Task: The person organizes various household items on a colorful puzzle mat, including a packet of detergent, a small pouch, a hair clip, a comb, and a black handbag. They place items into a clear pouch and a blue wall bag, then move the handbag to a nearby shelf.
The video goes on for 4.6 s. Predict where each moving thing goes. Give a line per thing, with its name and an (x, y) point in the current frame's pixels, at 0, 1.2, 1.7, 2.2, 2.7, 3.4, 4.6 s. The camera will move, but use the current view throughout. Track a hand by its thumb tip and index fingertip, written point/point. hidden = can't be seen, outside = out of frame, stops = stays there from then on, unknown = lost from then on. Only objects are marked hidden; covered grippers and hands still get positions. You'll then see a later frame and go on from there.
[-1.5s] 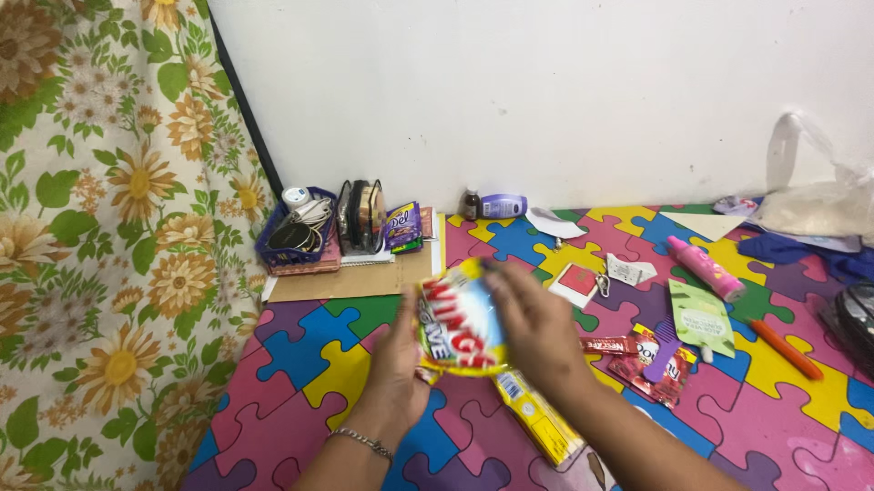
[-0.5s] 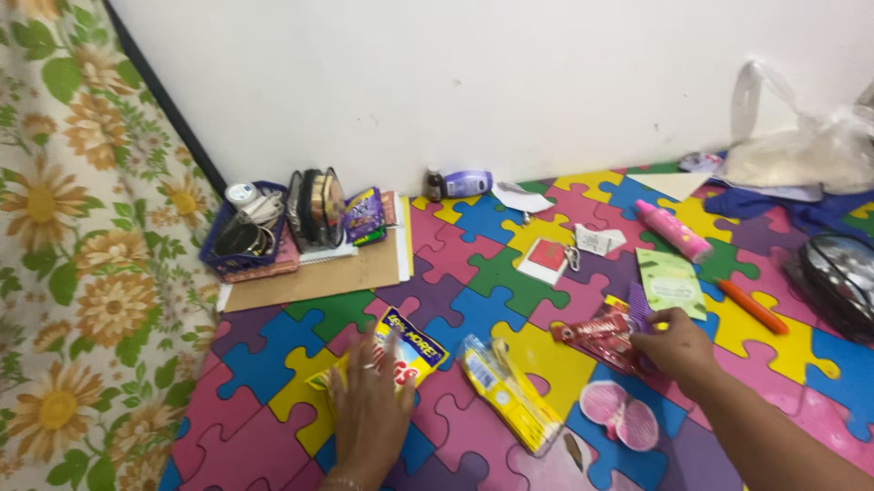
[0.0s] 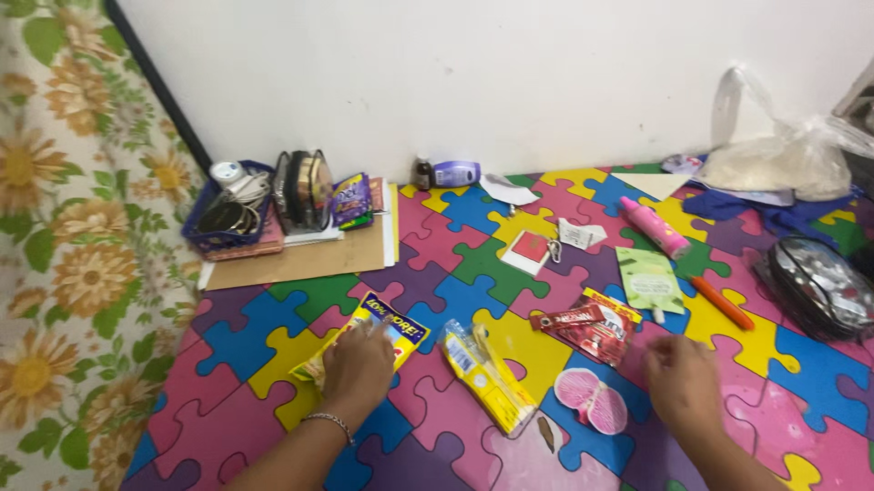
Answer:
yellow Wings detergent packet: (376, 341) (324, 380) (320, 384) (330, 376) (340, 378) (225, 340) (229, 294)
red Downy sachet: (601, 327) (392, 353) (377, 378) (377, 385) (379, 386) (281, 340) (303, 317)
red Nescafe stick sachet: (568, 319) (568, 319) (568, 319) (568, 319) (561, 291) (352, 229) hidden
left hand: (393, 343)/(383, 318) (357, 362)/(370, 358) (355, 363)/(367, 362) (361, 375)/(365, 364) (363, 377)/(361, 371) (264, 333)/(274, 320) (289, 302)/(296, 290)
right hand: (644, 353)/(663, 346) (352, 393)/(362, 345) (371, 382)/(367, 340) (626, 291)/(619, 275) (569, 311)/(578, 307) (381, 235)/(384, 241) (316, 318)/(323, 316)

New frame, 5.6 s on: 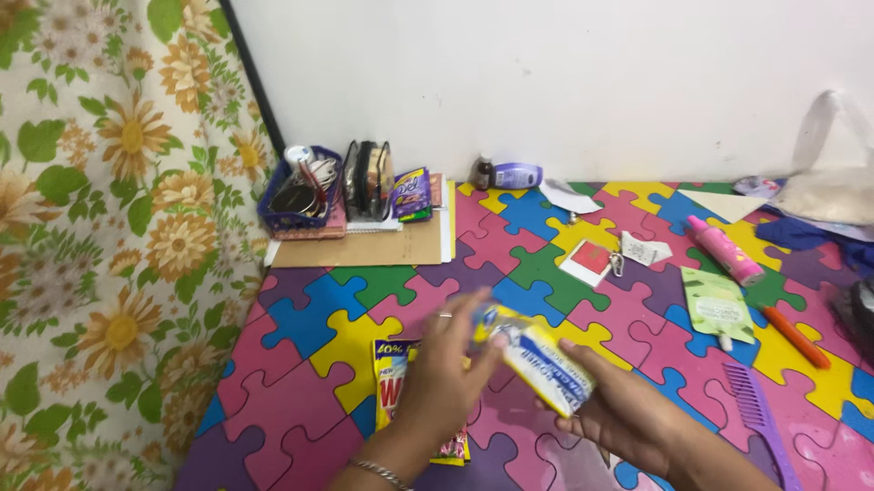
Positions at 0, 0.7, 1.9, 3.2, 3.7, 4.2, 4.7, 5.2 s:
yellow Wings detergent packet: (399, 393) (399, 393) (425, 372) (427, 163) (423, 171) stops
red Downy sachet: (451, 439) (451, 439) (442, 397) (416, 174) (405, 182) stops
laundry soap bar in yellow wrapper: (541, 363) (578, 349) outside stops
keychain with red card tag: (589, 261) (589, 261) (589, 261) (589, 261) (589, 261) (551, 314) (539, 310) (507, 293)
left hand: (498, 346)/(479, 299) (546, 322)/(566, 349) (446, 376)/(426, 371) (414, 188)/(408, 169) (408, 211)/(393, 176) (486, 323)/(491, 280) (469, 332)/(475, 297) (499, 283)/(480, 253)
right hand: (569, 342)/(543, 363) (623, 348)/(592, 343) (459, 394)/(462, 378) (416, 187)/(418, 193) (524, 223)/(527, 197) (582, 292)/(588, 258) (577, 280)/(585, 282) (511, 240)/(509, 251)

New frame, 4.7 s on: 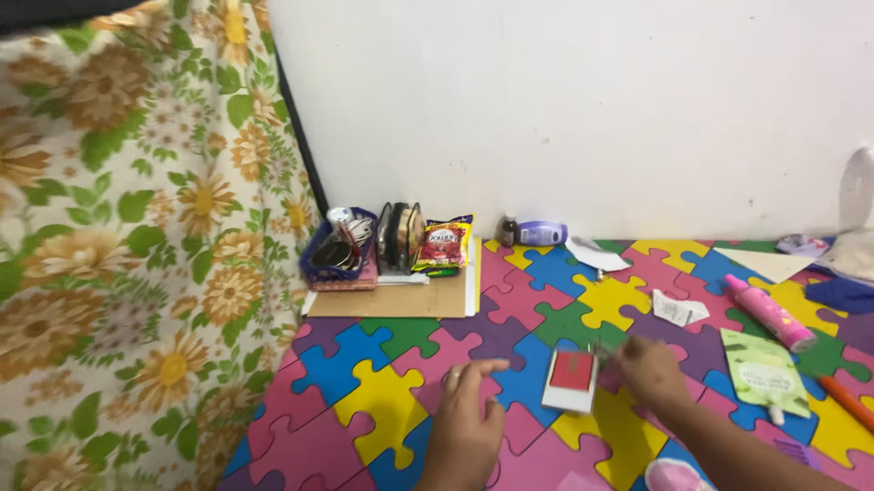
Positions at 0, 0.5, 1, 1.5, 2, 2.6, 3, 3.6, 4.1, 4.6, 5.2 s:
keychain with red card tag: (572, 376) (529, 360) (521, 388) (580, 414) (527, 402) (524, 419) stops
torn white paper piece: (597, 255) (597, 255) (597, 255) (597, 255) (597, 255) (600, 246) (662, 240) (688, 252) stops
small brown bottle with white cap: (509, 230) (509, 230) (509, 230) (509, 230) (509, 230) (509, 230) (509, 230) (502, 213) (496, 219) (499, 219) (495, 226)
lavender lotion bottle: (542, 233) (542, 233) (542, 233) (542, 233) (542, 233) (542, 233) (542, 233) (531, 219) (534, 211) (519, 212) (515, 220)
left hand: (490, 398)/(497, 362) (518, 353)/(501, 321) (520, 307)/(536, 326) (602, 394)/(578, 359) (516, 364)/(514, 366) (492, 380)/(496, 373) (478, 308)/(480, 297) (511, 218)/(493, 205) (503, 232)/(496, 226) (505, 237)/(495, 232) (510, 247)/(493, 240)
right hand: (610, 347)/(620, 351) (529, 311)/(529, 321) (536, 309)/(517, 308) (652, 318)/(633, 322) (635, 377)/(623, 381) (611, 262)/(616, 257) (663, 249)/(670, 235) (541, 229)/(556, 222) (533, 223)/(543, 210) (517, 235)/(521, 231) (570, 187)/(565, 189)

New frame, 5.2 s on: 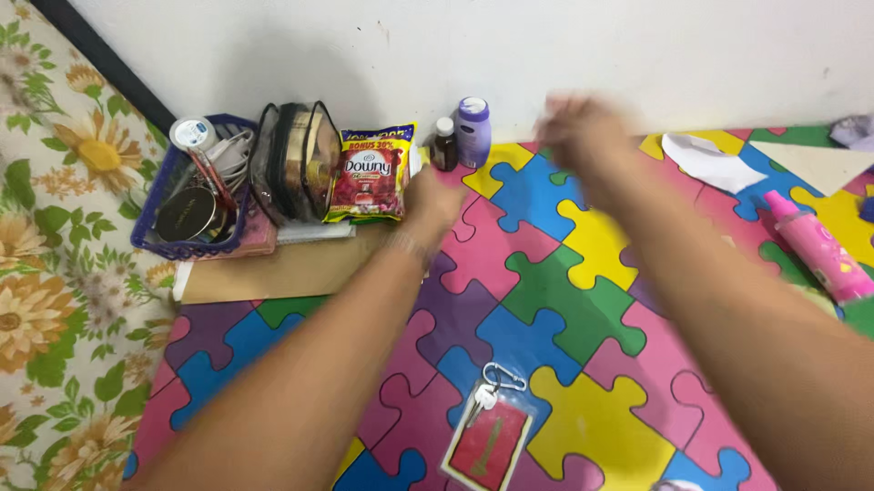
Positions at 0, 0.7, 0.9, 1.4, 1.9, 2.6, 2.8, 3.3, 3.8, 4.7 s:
red Nescafe stick sachet: (213, 177) (213, 177) (213, 177) (213, 177) (213, 177) (213, 177) (213, 177) (213, 177) (213, 177) (79, 228)
light green spout pouch: (789, 363) (789, 363) (789, 363) (807, 338) outside outside outside (233, 386) (247, 189) (233, 173)
blue plastic basket of small items: (198, 188) (198, 188) (198, 188) (198, 188) (198, 188) (198, 188) (198, 188) (198, 188) (216, 204) (96, 236)
left hand: (463, 193)/(439, 180) (468, 451)/(434, 388) outside/(485, 433) outside outside outside outside (108, 473)/(218, 473) (181, 256)/(224, 267) (81, 325)/(122, 324)
right hand: (555, 101)/(545, 102) outside/(659, 455) (751, 472)/(755, 427) outside outside outside outside outside (238, 219)/(257, 221) (218, 219)/(219, 189)

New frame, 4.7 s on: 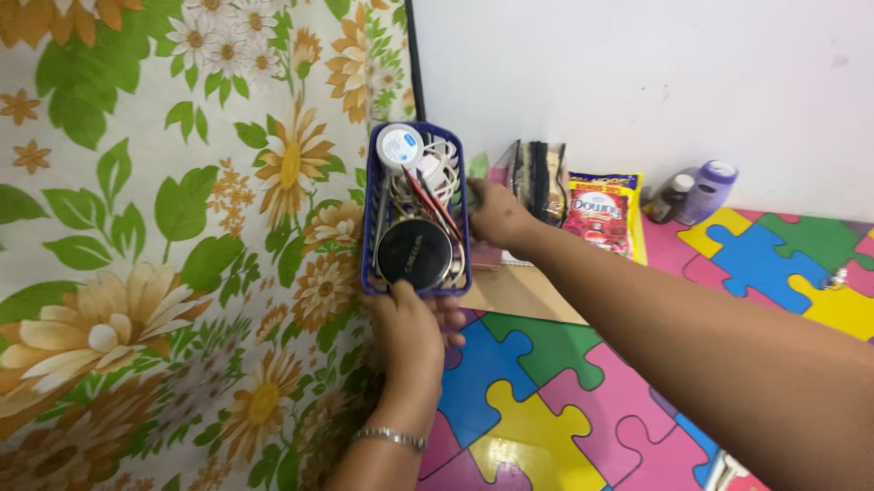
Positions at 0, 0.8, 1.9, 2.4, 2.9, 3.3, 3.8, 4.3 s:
red Nescafe stick sachet: (432, 203) (454, 205) (475, 203) (475, 203) (475, 203) hidden hidden hidden
blue plastic basket of small items: (417, 210) (438, 207) (456, 197) stops
left hand: (406, 285)/(426, 292) (414, 271)/(432, 275) (443, 371)/(458, 361) outside outside outside outside unknown
right hand: (471, 214)/(468, 187) (516, 255)/(514, 207) outside outside outside outside outside unknown

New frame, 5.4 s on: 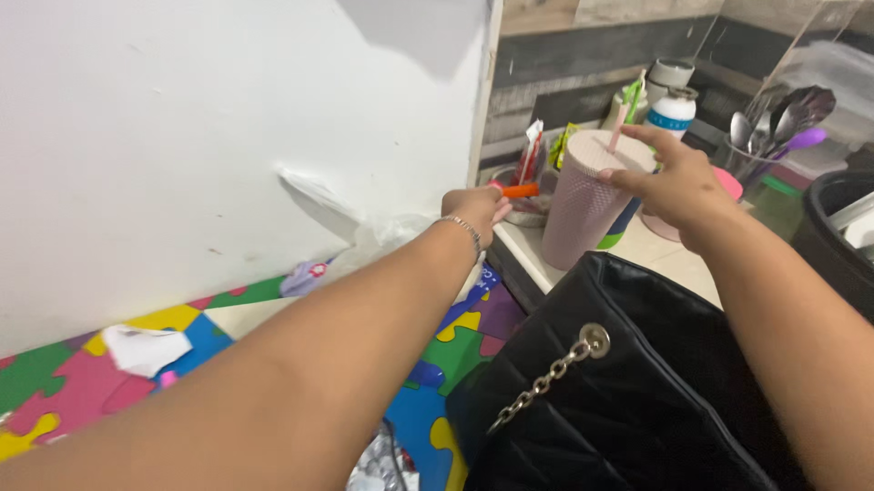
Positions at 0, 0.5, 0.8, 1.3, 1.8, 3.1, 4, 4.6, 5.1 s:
orange tube: (518, 191) (535, 197) (538, 209) (538, 209) hidden hidden hidden hidden hidden
clear black-trimmed pouch of medicine packs: (382, 464) (382, 464) (382, 464) (382, 464) outside outside hidden hidden hidden
left hand: (498, 192)/(497, 191) (512, 193)/(518, 175) (306, 316)/(305, 280) outside outside unknown
right hand: (601, 182)/(624, 134) (608, 194)/(614, 143) (643, 168)/(644, 133) (391, 442)/(398, 398) outside unknown

